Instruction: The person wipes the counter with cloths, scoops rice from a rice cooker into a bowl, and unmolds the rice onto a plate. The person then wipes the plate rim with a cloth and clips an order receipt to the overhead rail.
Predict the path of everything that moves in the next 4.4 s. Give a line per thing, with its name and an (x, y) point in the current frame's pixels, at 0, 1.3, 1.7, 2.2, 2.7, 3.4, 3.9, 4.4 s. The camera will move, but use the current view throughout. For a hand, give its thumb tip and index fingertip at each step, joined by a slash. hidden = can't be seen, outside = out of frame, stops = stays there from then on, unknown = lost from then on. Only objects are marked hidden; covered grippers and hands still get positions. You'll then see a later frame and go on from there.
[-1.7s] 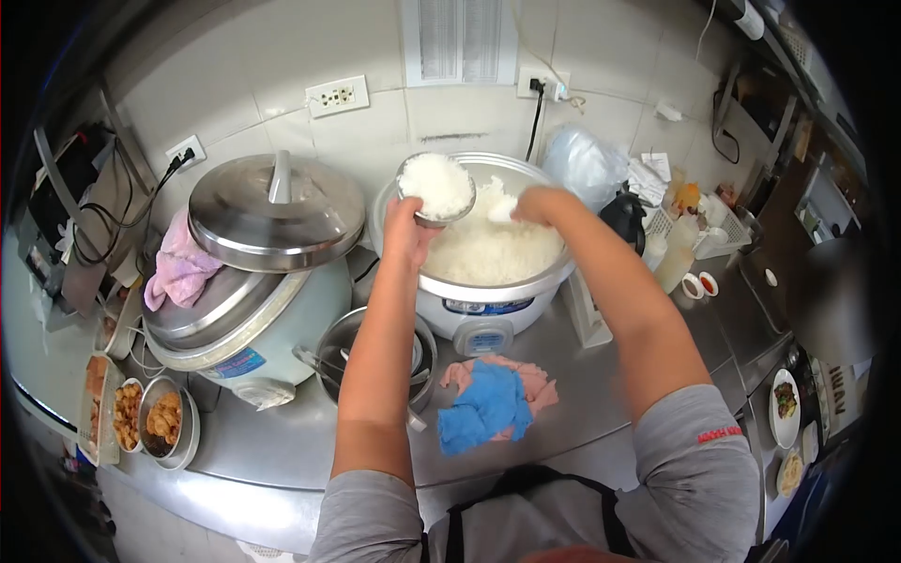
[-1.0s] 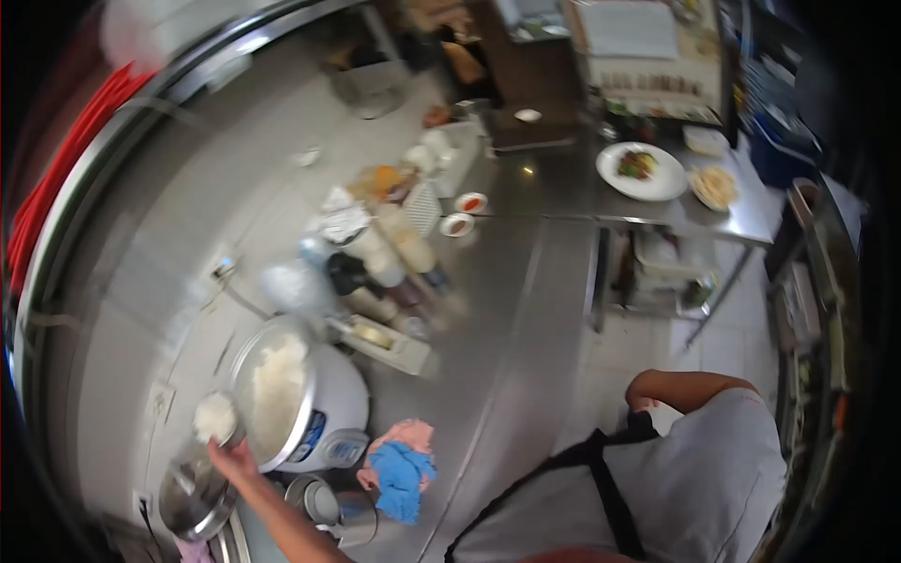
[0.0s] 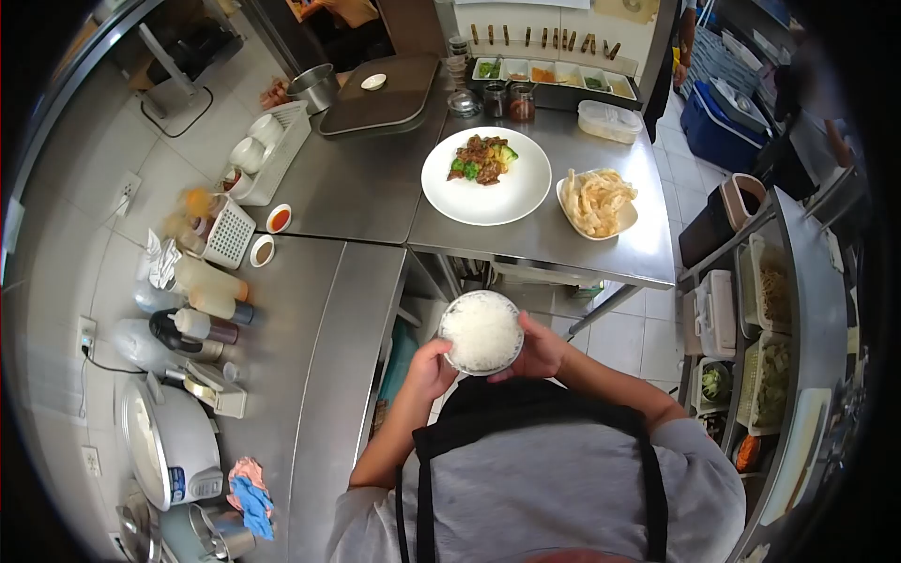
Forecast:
small metal rice mold bowl: (481, 334) (482, 166) (572, 160) (518, 295) (356, 433) (191, 544) stops
round metal mold insert: hidden hidden (493, 181) (492, 283) (367, 422) hidden hidden hidden
white rice paddle: hidden hidden hidden hidden hidden (142, 469) (137, 467) (191, 542)
steel rice cooker lid: (135, 532) (135, 532) (135, 532) (135, 532) (135, 532) (135, 532) (139, 529) (114, 491)
left hand: (446, 342)/(470, 321) (438, 196)/(440, 179) (489, 201)/(487, 194) (473, 268)/(469, 265) (262, 511)/(253, 493) (143, 558)/(136, 557) (123, 517)/(122, 516) (99, 486)/(94, 486)
right hand: (525, 310)/(480, 323) (495, 189)/(497, 177) (577, 176)/(591, 155) (536, 293)/(529, 280) (377, 412)/(368, 409) (178, 528)/(169, 507) (138, 448)/(132, 441) (198, 537)/(195, 534)

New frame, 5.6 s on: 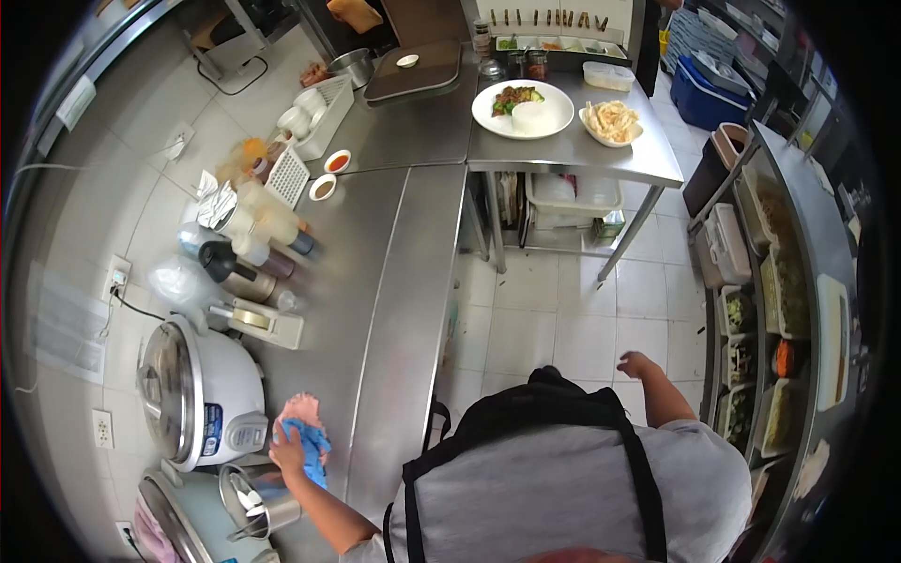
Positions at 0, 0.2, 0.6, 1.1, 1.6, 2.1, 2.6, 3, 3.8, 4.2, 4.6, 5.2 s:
white plate of beef and broccoli: (522, 108) (522, 108) (522, 108) (518, 110) (476, 105) (463, 64) (475, 106) (479, 112) stops
blue cloth: (310, 449) (302, 454) (307, 453) (310, 468) (272, 299) (441, 93) (533, 47) (527, 83) (487, 87) (483, 85) (501, 79) (514, 85)
left hand: (295, 429)/(278, 419) (303, 437)/(295, 443) (291, 417)/(291, 439) (269, 435)/(279, 446) (226, 260)/(223, 278) (410, 64)/(424, 70) (429, 118)/(421, 127) (432, 108)/(430, 108) stops
right hand: (618, 372)/(622, 362) (633, 310)/(636, 302) (601, 244)/(600, 247) (559, 125)/(555, 133) (512, 125)/(516, 135) (463, 82)/(456, 86) (538, 24)/(530, 30) (514, 61)/(511, 65) (494, 81)/(487, 87) (493, 79)/(484, 85) (497, 73)/(488, 76) (519, 82)/(507, 84)

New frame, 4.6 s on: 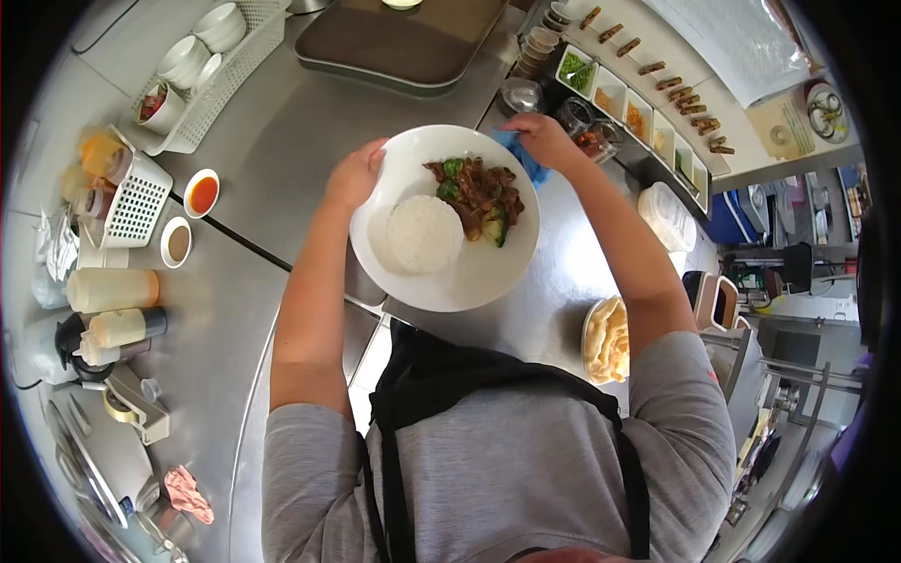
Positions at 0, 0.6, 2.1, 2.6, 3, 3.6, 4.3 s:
white plate of beef and broccoli: (443, 218) (446, 215) (467, 221) (477, 230) (483, 224) stops
blue cloth: (524, 155) (537, 180) (554, 214) (529, 165) (578, 247) (575, 275) (574, 271)
left hand: (381, 151)/(384, 141) (379, 150)/(383, 140) (385, 171)/(385, 162) (409, 166)/(407, 160) (404, 172)/(405, 168) (408, 149)/(413, 159) (409, 159)/(402, 166)
right hand: (523, 140)/(505, 135) (547, 183)/(527, 173) (558, 229)/(543, 217) (543, 182)/(527, 168) (559, 276)/(546, 269) (572, 222)/(559, 210) (564, 207)/(554, 201)

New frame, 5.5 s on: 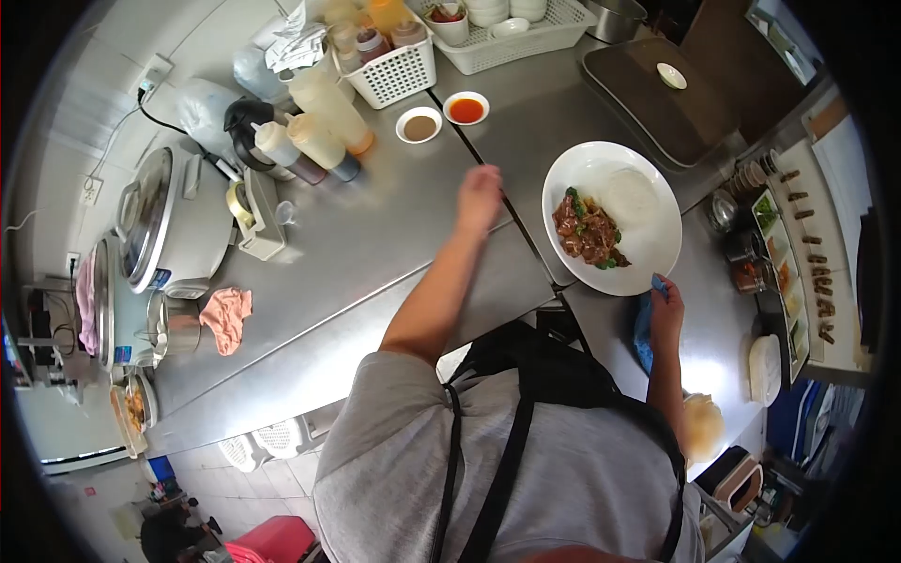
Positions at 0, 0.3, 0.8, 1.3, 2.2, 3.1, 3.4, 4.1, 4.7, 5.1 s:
white plate of beef and broccoli: (611, 218) (596, 199) (596, 199) (596, 199) (596, 199) (596, 199) (596, 199) (597, 153) (594, 134) (594, 134)
blue cloth: (646, 324) (631, 318) (640, 307) (643, 304) (638, 303) (638, 304) (634, 310) (609, 263) (649, 245) (609, 256)
squeeze bottle of reddish-brown sauce: (289, 152) (289, 152) (289, 152) (289, 149) (408, 192) (485, 158) (487, 167) (340, 202) (285, 173) (289, 165)
left hand: (495, 175)/(495, 169) (336, 145)/(299, 160) (341, 136)/(307, 137) (286, 155)/(266, 177) (413, 218)/(401, 172) (495, 174)/(516, 136) (504, 184)/(520, 146) (362, 209)/(324, 180) (304, 166)/(265, 174) (293, 163)/(250, 183)
right hand: (654, 291)/(653, 278) (633, 284)/(635, 269) (657, 281)/(661, 270) (658, 279)/(660, 268) (656, 278)/(659, 265) (657, 279)/(660, 267) (650, 276)/(644, 272) (623, 208)/(611, 211) (656, 217)/(678, 205) (618, 262)/(619, 246)

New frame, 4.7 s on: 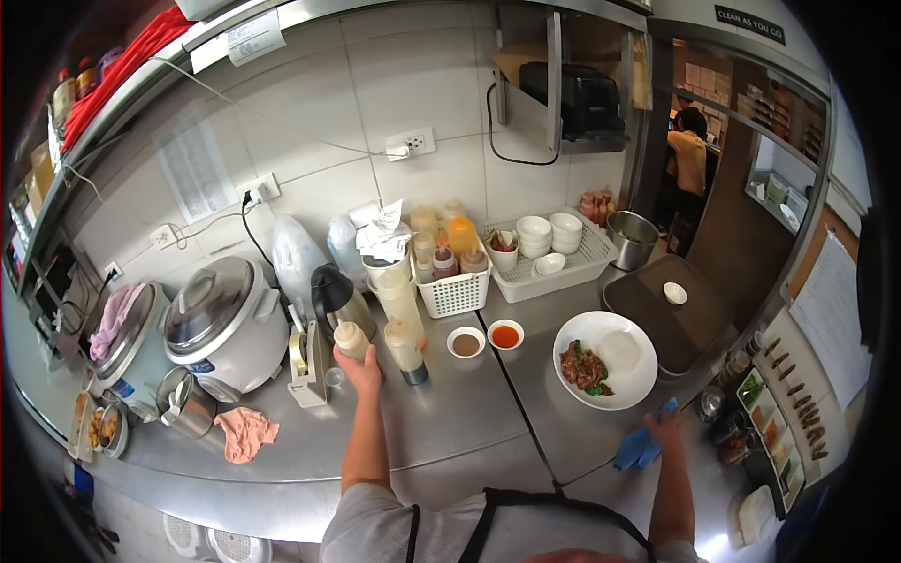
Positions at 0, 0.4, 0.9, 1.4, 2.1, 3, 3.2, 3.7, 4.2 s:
blue cloth: (641, 445) (606, 457) (755, 545) outside (654, 533) (689, 499) stops
square bowl of crackers: outside outside outside outside (665, 477) (658, 422) stops
left hand: (372, 349)/(338, 341) (360, 341)/(319, 340) (603, 411)/(598, 394) (668, 556)/(671, 553) (633, 472)/(639, 469) (631, 420)/(629, 420) (630, 422)/(629, 421) (629, 417)/(628, 419) (470, 546)/(462, 542)
right hand: (648, 421)/(668, 408) (612, 461)/(614, 449) (768, 530)/(775, 530) outside (664, 512)/(649, 512) (753, 431)/(753, 430) (782, 413)/(779, 417) (725, 389)/(724, 387) (707, 390)/(711, 377)

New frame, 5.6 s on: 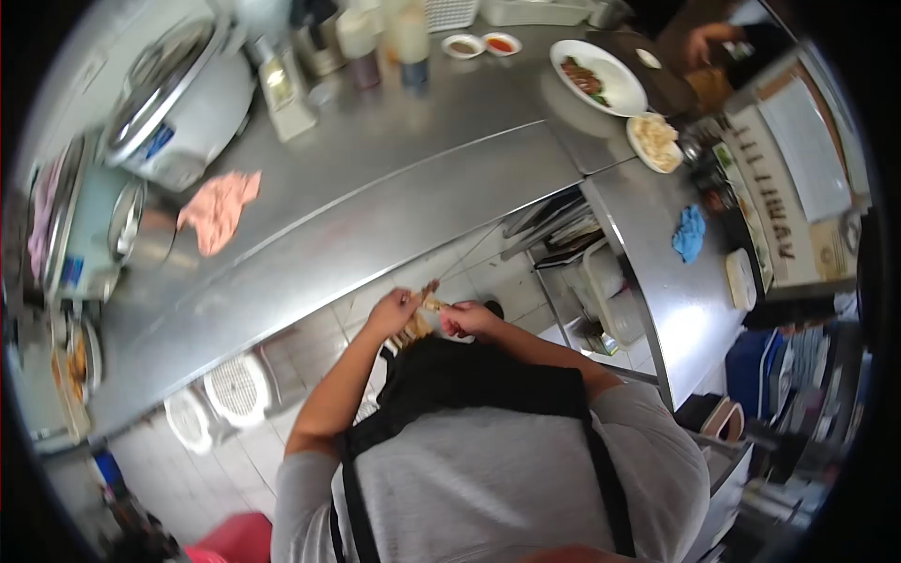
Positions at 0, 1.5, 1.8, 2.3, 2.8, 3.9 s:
wooden clothespin: (427, 293) (618, 107) (618, 107) hidden hidden hidden
white paper order receipt: hidden hidden hidden outside (468, 107) (467, 107)
left hand: (418, 298)/(409, 296) (160, 136)/(148, 140) unknown
right hand: (443, 310)/(446, 324) (504, 119)/(501, 108) (508, 113)/(504, 105) (508, 107)/(503, 100) (496, 118)/(490, 117) (485, 102)/(483, 94)

